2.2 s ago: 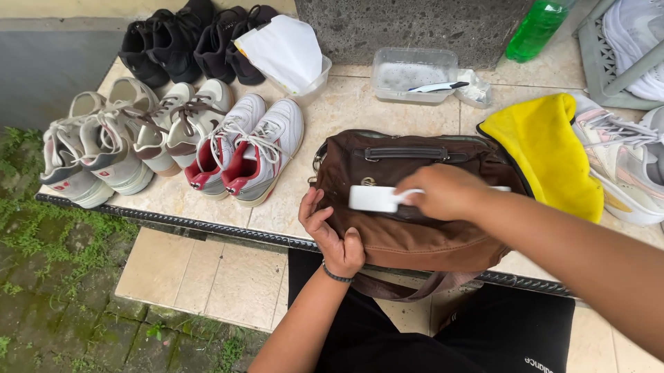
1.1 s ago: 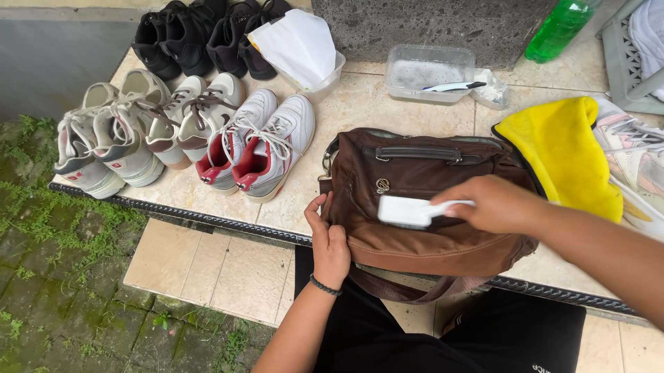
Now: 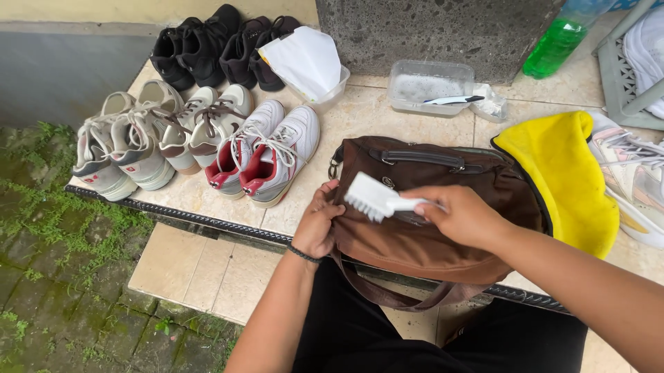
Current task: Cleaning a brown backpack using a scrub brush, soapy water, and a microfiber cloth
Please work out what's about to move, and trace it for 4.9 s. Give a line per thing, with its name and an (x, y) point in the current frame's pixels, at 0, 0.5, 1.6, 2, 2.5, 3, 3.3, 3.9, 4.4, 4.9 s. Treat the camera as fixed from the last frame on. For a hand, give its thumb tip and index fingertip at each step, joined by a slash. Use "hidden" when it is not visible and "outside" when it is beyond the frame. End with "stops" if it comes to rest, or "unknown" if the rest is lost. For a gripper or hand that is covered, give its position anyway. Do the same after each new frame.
white scrub brush: (398, 204) (403, 202) (395, 200) (455, 212) (459, 219) (453, 209) (490, 204) (511, 213) (469, 201) (397, 198)
left hand: (341, 208)/(337, 184) (345, 221)/(338, 189) (338, 177)/(334, 165) (343, 184)/(336, 170) (338, 186)/(333, 172) (337, 183)/(330, 169) (337, 169)/(330, 161) (356, 165)/(360, 151) stops
right hand: (419, 209)/(402, 197) (427, 202)/(409, 195) (409, 202)/(397, 195) (466, 208)/(449, 205) (470, 208)/(457, 210) (453, 212)/(447, 207) (487, 202)/(482, 197) (513, 212)/(508, 212) (467, 203)/(463, 201) (403, 197)/(399, 196)

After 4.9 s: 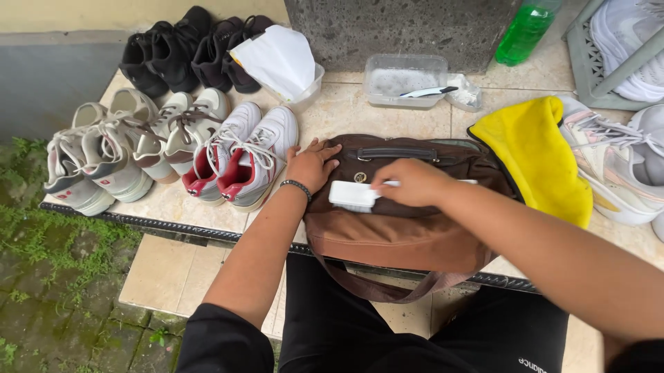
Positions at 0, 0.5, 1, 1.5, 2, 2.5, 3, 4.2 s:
brown backpack: (412, 203) (412, 204) (411, 205) (410, 207) (411, 207) (410, 207) (406, 205) (414, 179)
white scrub brush: (378, 193) (474, 203) (487, 210) (379, 203) (478, 206) (497, 205) (403, 206) (482, 222)
left hand: (336, 161)/(340, 147) (338, 163)/(341, 148) (337, 161)/(339, 150) (388, 158)/(387, 136) (391, 169)/(387, 145) (389, 168)/(383, 142) (387, 167)/(384, 145) (400, 151)/(391, 113)
right hand: (383, 192)/(379, 191) (473, 200)/(468, 202) (480, 210)/(475, 209) (383, 206)/(379, 205) (477, 205)/(472, 205) (490, 203)/(485, 203) (407, 207)/(401, 206) (493, 230)/(479, 217)

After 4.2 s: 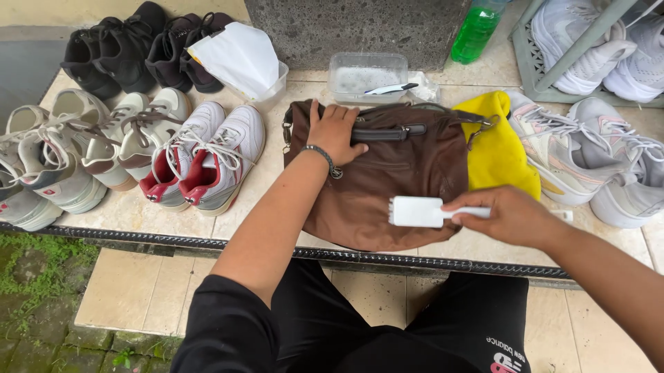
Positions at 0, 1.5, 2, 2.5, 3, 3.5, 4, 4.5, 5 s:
brown backpack: (382, 174) (367, 178) stops
white scrub brush: (446, 212) (431, 107) (378, 72) (377, 79) (381, 63) (381, 74) (378, 69) (384, 43) (386, 34)
left hand: (367, 147)/(357, 110) (396, 261)/(363, 187) (401, 263)/(362, 185) (401, 261)/(360, 185) (404, 257)/(364, 183) stops
right hand: (456, 219)/(443, 207) (444, 119)/(444, 110) (386, 75)/(384, 70) (385, 80)/(383, 75) (389, 67)/(388, 61) (388, 76)/(386, 70) (384, 74)/(384, 67) (391, 58)/(392, 53) (391, 57)/(392, 51)

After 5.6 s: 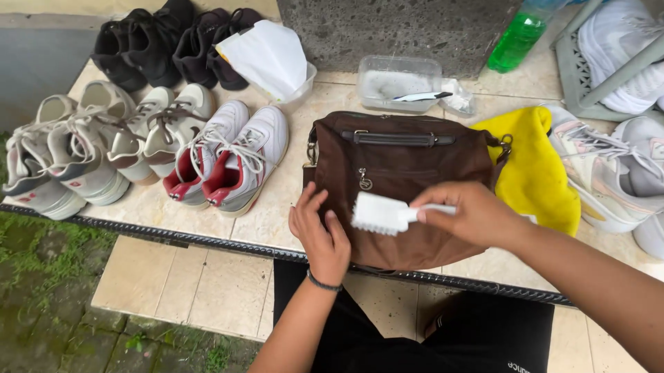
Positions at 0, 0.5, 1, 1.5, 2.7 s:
white scrub brush: (411, 214) (408, 222) (487, 218) (386, 209) (371, 208)
left hand: (328, 215)/(328, 196) (307, 220)/(308, 201) (307, 223)/(303, 200) (302, 223)/(303, 205) (307, 225)/(305, 204)
right hand: (419, 213)/(415, 204) (411, 226)/(412, 222) (485, 220)/(484, 220) (389, 212)/(391, 211) (377, 210)/(381, 209)

